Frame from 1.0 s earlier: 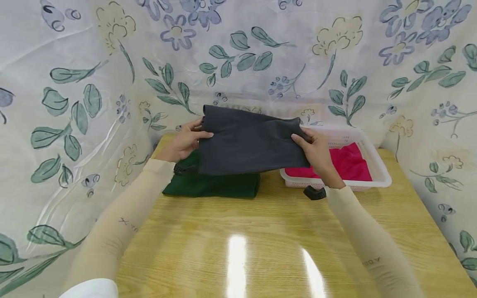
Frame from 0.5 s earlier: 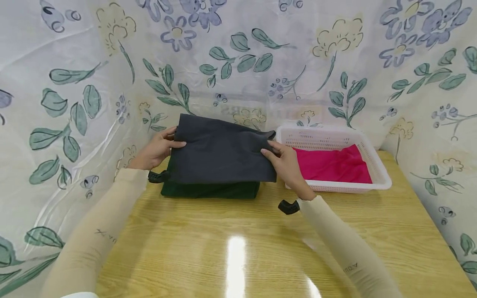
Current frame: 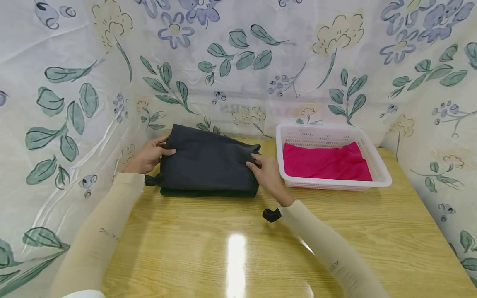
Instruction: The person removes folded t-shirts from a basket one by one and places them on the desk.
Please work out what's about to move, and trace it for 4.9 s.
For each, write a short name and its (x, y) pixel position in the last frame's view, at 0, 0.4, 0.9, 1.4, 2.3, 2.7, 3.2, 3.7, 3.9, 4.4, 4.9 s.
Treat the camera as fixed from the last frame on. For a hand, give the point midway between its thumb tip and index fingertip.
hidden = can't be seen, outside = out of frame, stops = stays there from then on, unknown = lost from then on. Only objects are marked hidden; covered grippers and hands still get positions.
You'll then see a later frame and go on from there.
left hand: (164, 142) (163, 151) (162, 154) (187, 141) (258, 140) (284, 146) (297, 152) (302, 154) (300, 152) (298, 153) (297, 154)
right hand: (236, 158) (239, 167) (241, 165) (252, 149) (297, 141) (313, 150) (332, 160) (337, 162) (336, 165) (334, 169) (329, 172)

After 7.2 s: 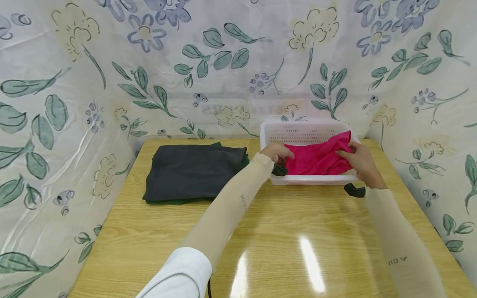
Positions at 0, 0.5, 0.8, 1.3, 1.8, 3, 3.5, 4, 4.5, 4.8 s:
folded bright pink t-shirt: (317, 157) (318, 158) (319, 158) (319, 158) (318, 155) (314, 149) (311, 148) (304, 146) (300, 145) (299, 144)
left hand: (280, 157) (279, 158) (280, 156) (279, 157) (280, 146) (268, 128) (265, 126) (257, 126) (253, 127) (251, 128)
right hand: (325, 151) (325, 151) (326, 150) (325, 149) (327, 145) (328, 143) (326, 142) (321, 139) (317, 138) (316, 137)

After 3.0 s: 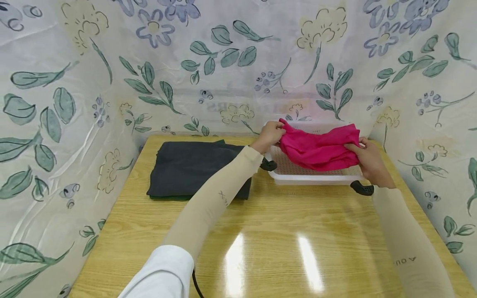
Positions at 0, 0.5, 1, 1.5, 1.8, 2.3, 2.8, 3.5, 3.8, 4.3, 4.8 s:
folded bright pink t-shirt: (319, 148) (316, 147) (309, 145) (305, 144) (304, 143) (299, 141) (293, 138) (272, 135) (263, 137) (247, 140) (231, 143)
left hand: (273, 127) (270, 125) (262, 124) (258, 126) (256, 127) (250, 124) (239, 119) (219, 120) (211, 123) (195, 129) (178, 133)
right hand: (333, 143) (331, 142) (326, 139) (322, 137) (321, 137) (316, 135) (312, 133) (293, 129) (284, 130) (268, 133) (252, 137)

